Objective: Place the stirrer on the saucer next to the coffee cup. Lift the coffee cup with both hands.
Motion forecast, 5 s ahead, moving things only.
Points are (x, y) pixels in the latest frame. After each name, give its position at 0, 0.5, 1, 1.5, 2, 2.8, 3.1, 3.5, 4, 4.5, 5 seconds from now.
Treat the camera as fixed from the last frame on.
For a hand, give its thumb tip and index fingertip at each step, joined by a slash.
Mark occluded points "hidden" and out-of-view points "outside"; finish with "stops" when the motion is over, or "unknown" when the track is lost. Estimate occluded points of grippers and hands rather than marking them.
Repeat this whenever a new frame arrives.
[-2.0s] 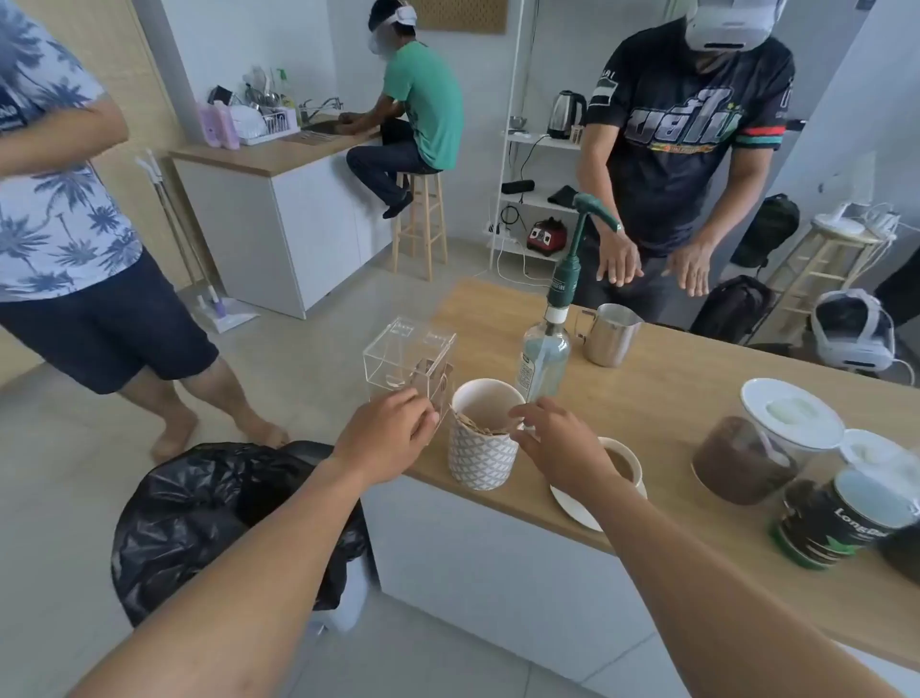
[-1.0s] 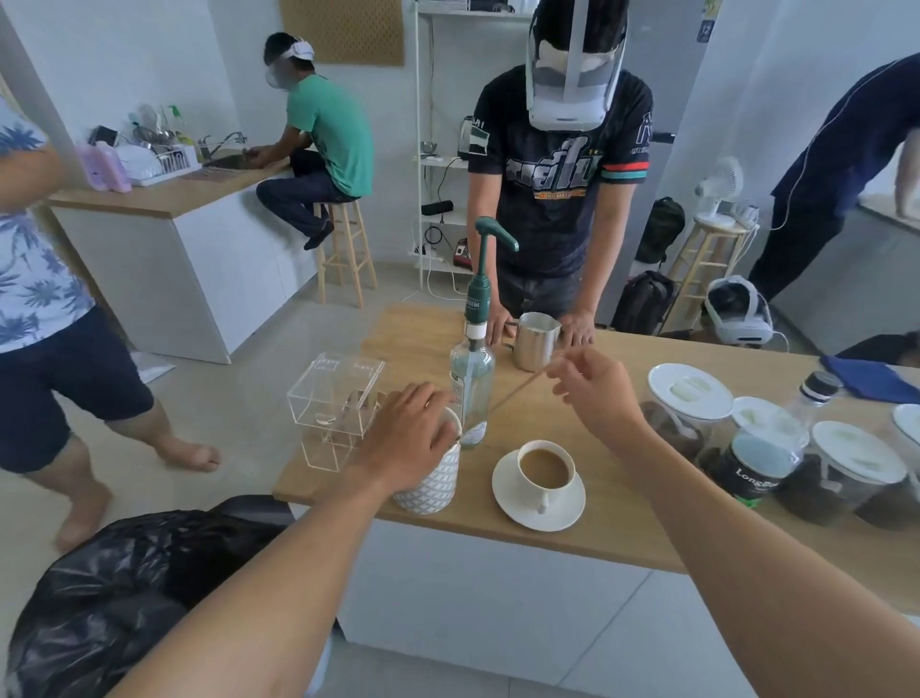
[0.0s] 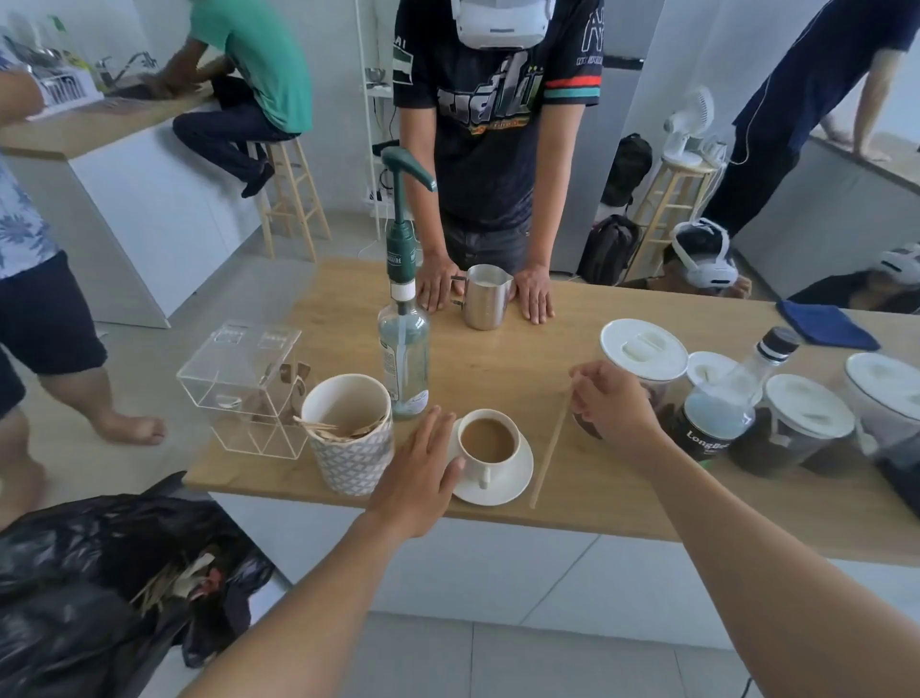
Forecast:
wooden stirrer stick: (552, 443) (532, 453) (517, 462) (517, 465) (513, 465) stops
white coffee cup: (487, 445) (487, 445) (487, 445) (487, 445) (487, 445) (487, 445) (487, 445) (487, 445) (487, 444) (487, 440) (486, 408)
left hand: (457, 453)/(449, 410) (443, 453)/(437, 423) (441, 456)/(436, 434) (438, 461)/(437, 440) (439, 461)/(437, 438) (443, 462)/(437, 437) (448, 469)/(436, 428) (464, 476)/(447, 416) (483, 480)/(476, 426) (485, 469)/(475, 424) (486, 444)/(475, 401)
right hand: (581, 376)/(572, 381) (547, 394)/(541, 399) (524, 402)/(518, 406) (519, 410)/(512, 413) (518, 414)/(513, 412) (533, 423)/(527, 422) (529, 454)/(527, 437) (507, 474)/(507, 433) (486, 479)/(492, 428) (484, 475)/(491, 428) (484, 453)/(494, 400)

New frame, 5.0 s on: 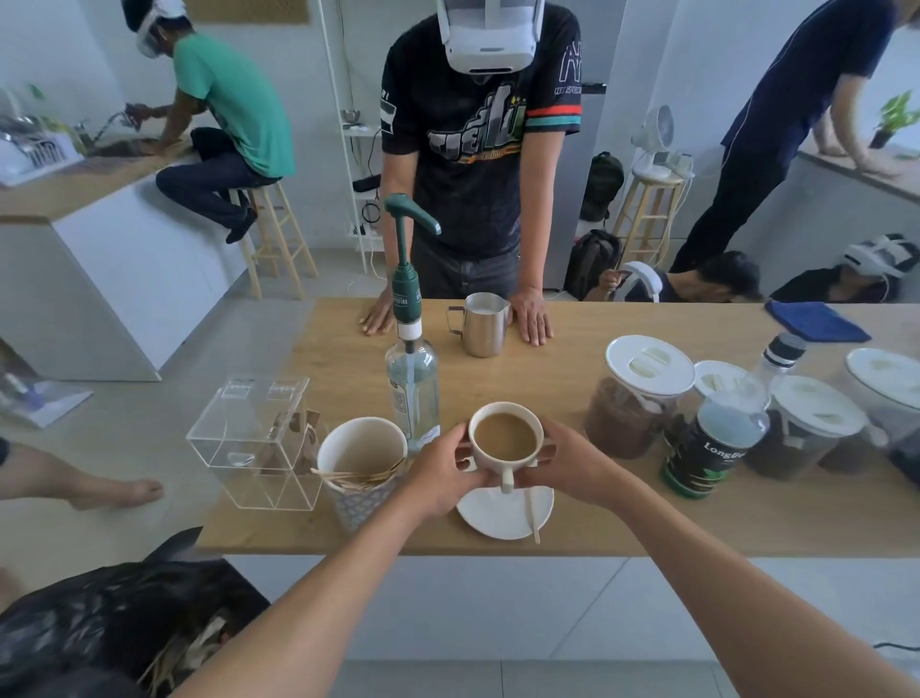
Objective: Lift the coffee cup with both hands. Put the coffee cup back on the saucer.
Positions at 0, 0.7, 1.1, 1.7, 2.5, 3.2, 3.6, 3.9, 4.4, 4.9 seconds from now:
white coffee cup: (506, 440) (489, 374) (477, 352) (459, 330) (454, 324) (455, 317) (459, 310) (457, 300) (452, 292) (452, 289)
left hand: (511, 478)/(492, 433) (489, 415)/(472, 371) (477, 391)/(465, 346) (458, 367)/(444, 321) (447, 364)/(438, 313) (410, 168)/(408, 169) (415, 186)/(420, 210) (417, 187)/(415, 213) (413, 189)/(415, 214) (413, 196)/(415, 219)
right hand: (508, 487)/(511, 429) (485, 420)/(487, 355) (472, 396)/(476, 333) (448, 373)/(453, 311) (444, 366)/(456, 302) (444, 362)/(457, 296) (449, 353)/(462, 287) (442, 341)/(461, 278) (440, 333)/(458, 271) (440, 327)/(457, 268)

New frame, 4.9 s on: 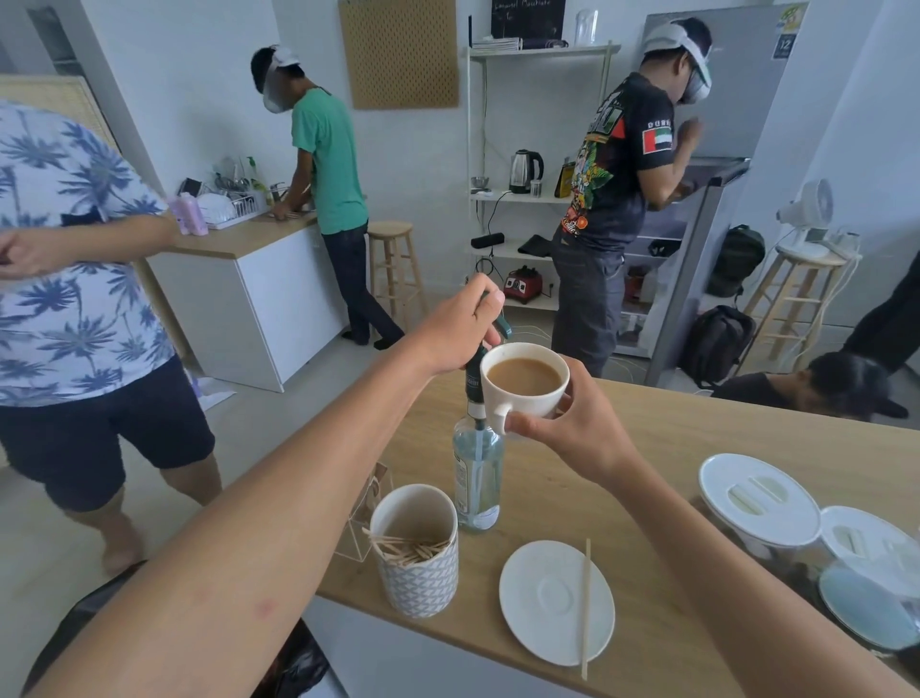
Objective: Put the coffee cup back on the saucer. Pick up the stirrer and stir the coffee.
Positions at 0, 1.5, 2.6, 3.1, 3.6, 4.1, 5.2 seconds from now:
white coffee cup: (523, 383) (538, 390) (588, 437) (597, 471) (587, 499) (577, 530) (560, 575)
left hand: (500, 291)/(498, 311) (473, 319)/(460, 302) (568, 475)/(566, 408) (580, 506)/(579, 437) (569, 537)/(569, 465) (564, 565)/(560, 495) (546, 618)/(539, 548)
right hand: (502, 423)/(534, 361) (517, 432)/(549, 370) (572, 486)/(595, 418) (592, 521)/(602, 449) (590, 548)/(595, 476) (578, 578)/(586, 514) (563, 620)/(570, 560)

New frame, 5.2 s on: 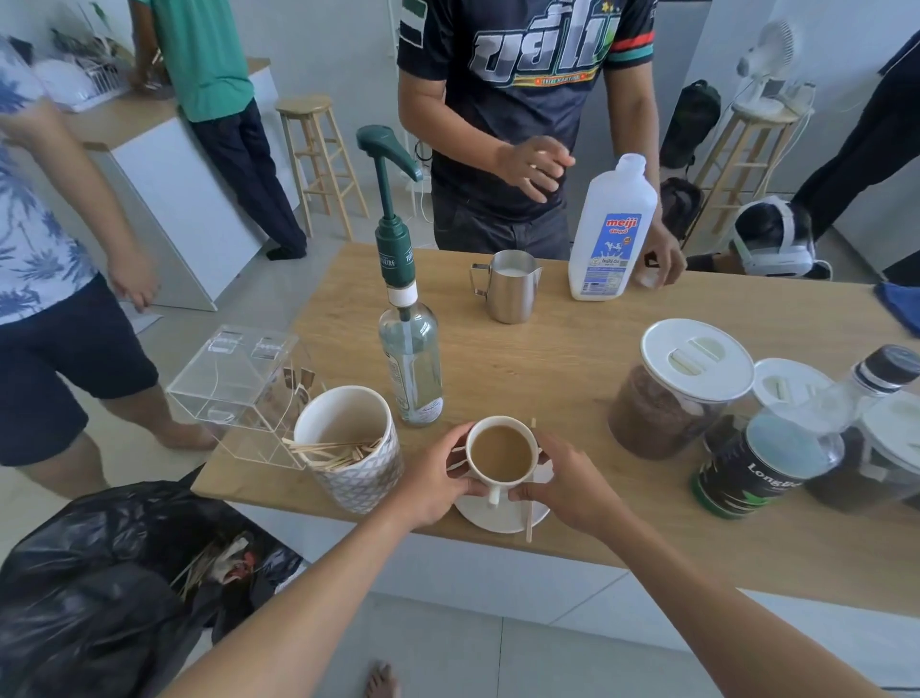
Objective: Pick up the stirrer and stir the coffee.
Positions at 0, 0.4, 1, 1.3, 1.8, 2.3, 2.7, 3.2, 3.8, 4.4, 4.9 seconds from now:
wooden stirrer stick: (530, 482) (530, 482) (530, 482) (530, 482) (530, 482) (530, 482) (530, 482) (563, 474) (543, 404) (521, 426) (535, 443)
left hand: (489, 495)/(481, 432) (496, 491)/(486, 431) (493, 499)/(485, 433) (495, 501)/(484, 434) (471, 487)/(473, 431) (458, 451)/(459, 428) (454, 457)/(458, 434) stops
right hand: (506, 494)/(512, 439) (508, 495)/(514, 439) (512, 498)/(519, 438) (511, 501)/(519, 440) (520, 508)/(528, 441) (560, 447)/(555, 436) (541, 429)/(542, 441) (551, 425)/(547, 435) (578, 379)/(572, 368) (541, 415)/(530, 422) (551, 420)/(540, 430)

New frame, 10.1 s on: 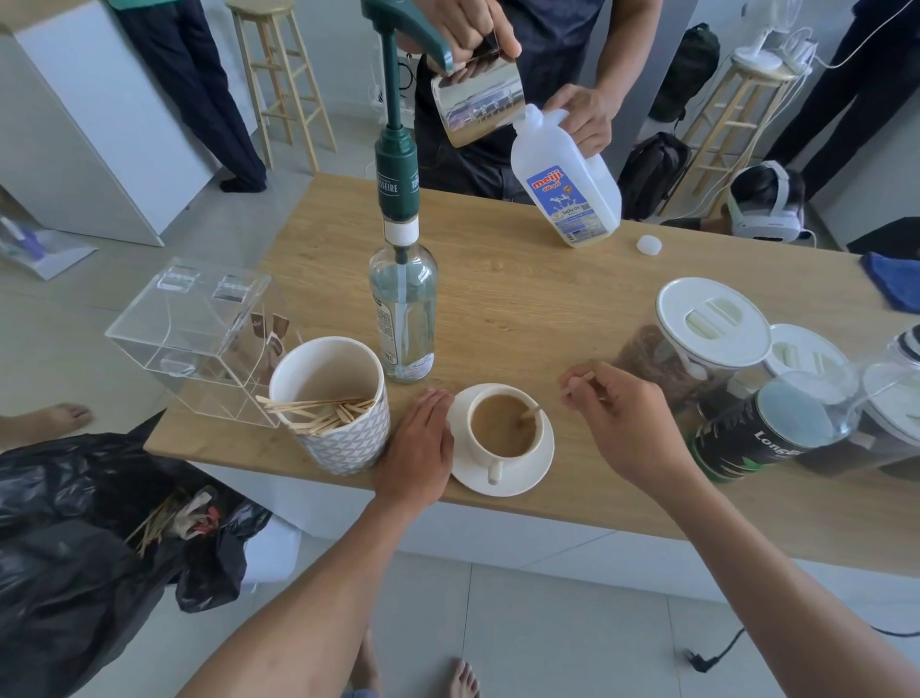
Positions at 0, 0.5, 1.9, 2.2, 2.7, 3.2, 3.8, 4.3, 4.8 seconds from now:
wooden stirrer stick: (555, 397) (537, 409) (554, 413) (552, 413) (537, 392) (548, 405) (548, 416) (540, 402) (554, 408)
right hand: (574, 381)/(562, 390) (557, 394)/(542, 402) (566, 392)/(552, 402) (562, 391)/(547, 399) (552, 381)/(537, 384) (561, 383)/(547, 387) (561, 393)/(547, 405) (559, 391)/(544, 398) (570, 388)/(556, 398)

